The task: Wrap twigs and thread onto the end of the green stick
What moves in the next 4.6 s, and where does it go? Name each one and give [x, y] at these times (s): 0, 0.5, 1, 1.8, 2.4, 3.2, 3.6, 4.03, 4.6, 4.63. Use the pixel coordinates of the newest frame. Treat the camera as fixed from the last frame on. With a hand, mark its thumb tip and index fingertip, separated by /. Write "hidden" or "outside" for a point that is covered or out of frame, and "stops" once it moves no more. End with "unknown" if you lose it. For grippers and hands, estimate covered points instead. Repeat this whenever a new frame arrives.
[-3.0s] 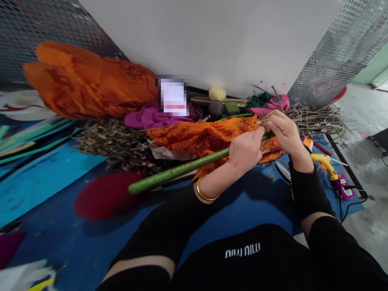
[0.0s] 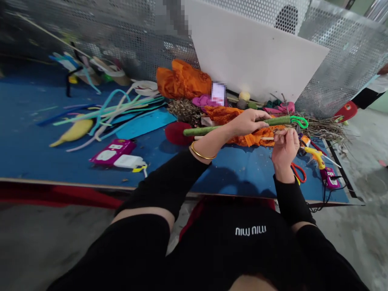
green yarn-wrapped stick with loop: [241, 126] [241, 122] [243, 124] [242, 122] [238, 118] [238, 121] [237, 126] stops
thin green thread: [274, 137] [276, 135] [264, 131] [271, 142] [287, 119] [291, 111] [281, 111] [280, 120] [269, 117] [269, 117]
left hand: [268, 126]/[274, 124] [263, 119]/[268, 119] [265, 122]/[270, 122] [267, 120]/[270, 118] [260, 111]/[262, 104] [264, 114]/[267, 109] [268, 119]/[270, 114] [267, 117]/[271, 110] [264, 120]/[270, 114] [265, 120]/[270, 115]
right hand: [290, 128]/[281, 136] [293, 141]/[289, 142] [267, 131]/[258, 129] [275, 169]/[277, 170] [305, 114]/[308, 114] [295, 109]/[309, 95] [281, 103]/[286, 85] [281, 130]/[282, 127] [271, 111]/[270, 112] [269, 111]/[268, 111]

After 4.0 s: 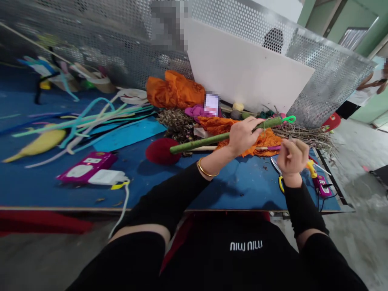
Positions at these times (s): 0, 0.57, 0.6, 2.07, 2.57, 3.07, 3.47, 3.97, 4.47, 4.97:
green yarn-wrapped stick with loop: [230, 135] [233, 135] [233, 135] [233, 132] [236, 142] [237, 158] [236, 159] [235, 157] [236, 147] [236, 146]
thin green thread: [274, 132] [263, 129] [263, 129] [253, 139] [253, 136] [254, 134] [253, 133] [253, 133] [265, 156] [263, 161]
left hand: [261, 128]/[265, 121] [259, 132]/[264, 126] [259, 132]/[264, 127] [257, 127]/[262, 121] [261, 142]/[266, 136] [264, 166]/[265, 152] [265, 169]/[261, 155] [263, 165]/[265, 151] [262, 148]/[267, 142] [261, 149]/[268, 137]
right hand: [275, 141]/[276, 139] [265, 123]/[264, 124] [263, 123]/[262, 123] [252, 138]/[253, 134] unknown

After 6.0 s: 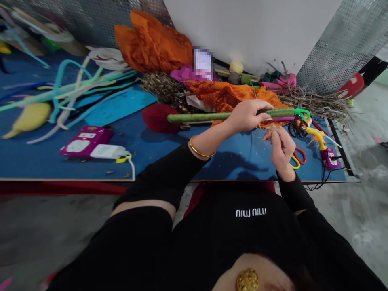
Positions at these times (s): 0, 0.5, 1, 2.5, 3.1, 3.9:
thin green thread: [266, 133] [284, 127] [255, 97] [284, 109] [275, 121] [274, 129]
left hand: [267, 117]/[272, 112] [267, 115]/[273, 109] [267, 121]/[273, 117] [264, 118]/[269, 113] [260, 108]/[268, 100] [263, 108]/[269, 100]
right hand: [274, 131]/[265, 139] [300, 135]/[288, 142] [287, 116]/[282, 128] [300, 97]/[299, 109] [295, 111]/[289, 127] [289, 123]/[284, 141]

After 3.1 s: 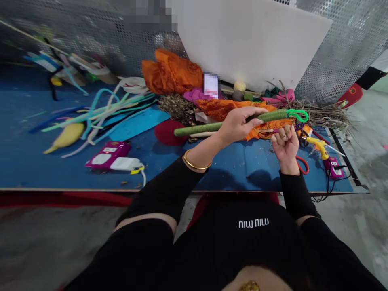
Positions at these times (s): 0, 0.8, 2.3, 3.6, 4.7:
green yarn-wrapped stick with loop: [235, 123] [235, 125] [240, 120] [228, 120] [227, 126]
thin green thread: [274, 132] [273, 140] [267, 132] [287, 114] [266, 120]
left hand: [259, 121]/[266, 114] [263, 121]/[269, 113] [265, 115]/[271, 109] [261, 111]/[266, 105] [261, 120]/[268, 115]
right hand: [292, 122]/[289, 138] [286, 134]/[283, 151] [279, 133]/[274, 130] [301, 113]/[305, 105] [265, 121]/[267, 106]

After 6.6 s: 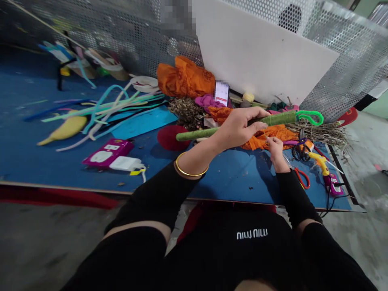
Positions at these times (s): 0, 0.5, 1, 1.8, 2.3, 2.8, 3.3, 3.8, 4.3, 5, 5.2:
green yarn-wrapped stick with loop: [242, 127] [242, 125] [245, 138] [244, 153] [243, 156] [242, 155] [244, 141] [248, 139] [244, 142] [245, 139] [244, 139]
thin green thread: [267, 134] [268, 135] [282, 143] [264, 129] [264, 129] [263, 130] [271, 151] [277, 153] [273, 151] [261, 162] [257, 159]
left hand: [265, 124]/[269, 121] [263, 122]/[272, 115] [269, 138]/[277, 132] [274, 161]/[279, 155] [271, 166]/[276, 153] [270, 165]/[268, 162] [272, 141]/[276, 138] [274, 143]/[279, 143] [273, 143]/[277, 141] stops
right hand: [266, 134]/[269, 142] [268, 141]/[270, 146] [301, 135]/[304, 130] [278, 122]/[283, 134] [272, 121]/[274, 128] [269, 117]/[271, 128] [284, 141]/[287, 151] [286, 152]/[278, 158] [280, 151]/[271, 156] [260, 181]/[258, 179] [292, 195]/[287, 191]

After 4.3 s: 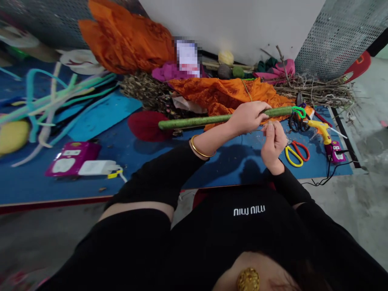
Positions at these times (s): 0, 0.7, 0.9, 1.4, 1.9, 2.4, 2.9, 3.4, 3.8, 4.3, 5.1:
green yarn-wrapped stick with loop: [229, 119] [228, 116] [226, 115] [225, 118] [228, 117] [227, 113] stops
thin green thread: [263, 126] [253, 139] [247, 138] [248, 135] [245, 136] stops
yellow hot glue gun: [321, 129] [321, 129] [321, 129] [318, 128] [340, 120] [307, 136] [302, 136] [285, 134] [282, 134] [284, 134] [280, 134]
right hand: [271, 125]/[261, 133] [255, 160]/[252, 158] [289, 171]/[285, 167] [316, 135]/[323, 135] [330, 133]/[337, 130] [307, 141]/[307, 145] [291, 143]/[300, 133] [277, 142]/[289, 126] [276, 140]/[284, 124] [277, 141]/[287, 126] [275, 141]/[283, 126]

